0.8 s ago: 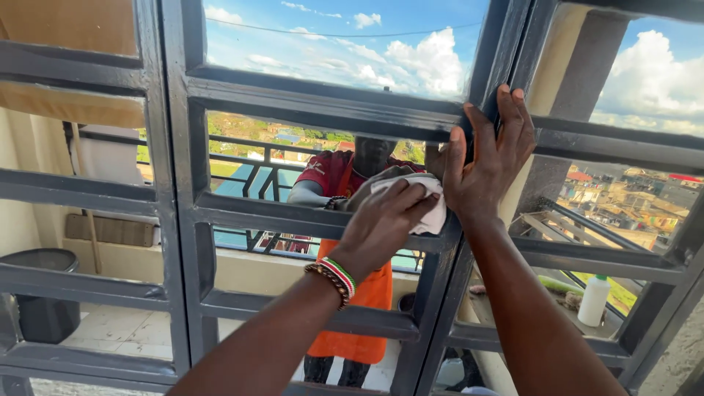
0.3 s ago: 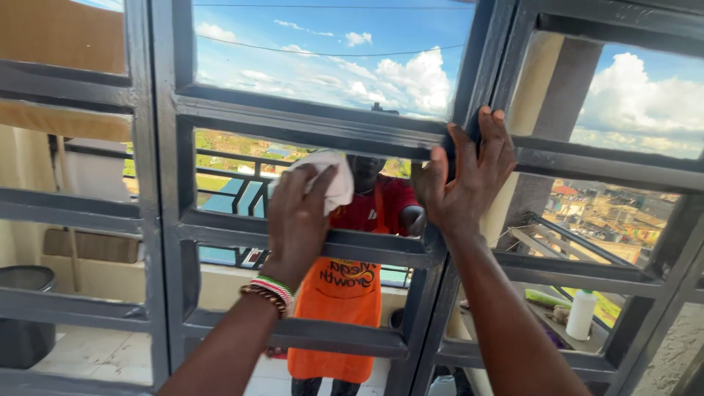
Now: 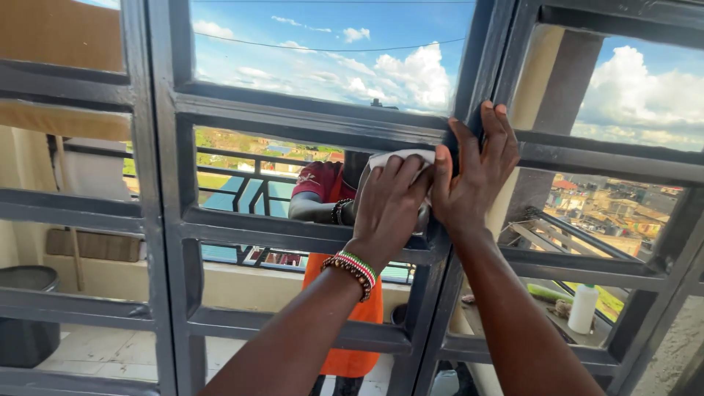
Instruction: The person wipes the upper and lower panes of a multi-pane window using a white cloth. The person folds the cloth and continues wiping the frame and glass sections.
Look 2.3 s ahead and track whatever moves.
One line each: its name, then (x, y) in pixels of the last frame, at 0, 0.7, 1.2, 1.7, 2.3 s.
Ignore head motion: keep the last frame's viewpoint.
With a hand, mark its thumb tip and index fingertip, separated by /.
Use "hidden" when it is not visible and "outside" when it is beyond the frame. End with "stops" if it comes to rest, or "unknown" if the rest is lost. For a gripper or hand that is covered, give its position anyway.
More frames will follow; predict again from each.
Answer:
white cloth: (401, 171) (336, 179) (338, 182) (374, 185) (394, 178)
left hand: (418, 187)/(427, 170) (338, 194)/(355, 169) (361, 195)/(370, 170) (382, 204)/(398, 189) (414, 201)/(416, 172)
right hand: (439, 142)/(451, 119) (428, 149)/(457, 111) (424, 151)/(456, 114) (424, 150)/(454, 118) (434, 148)/(450, 123)

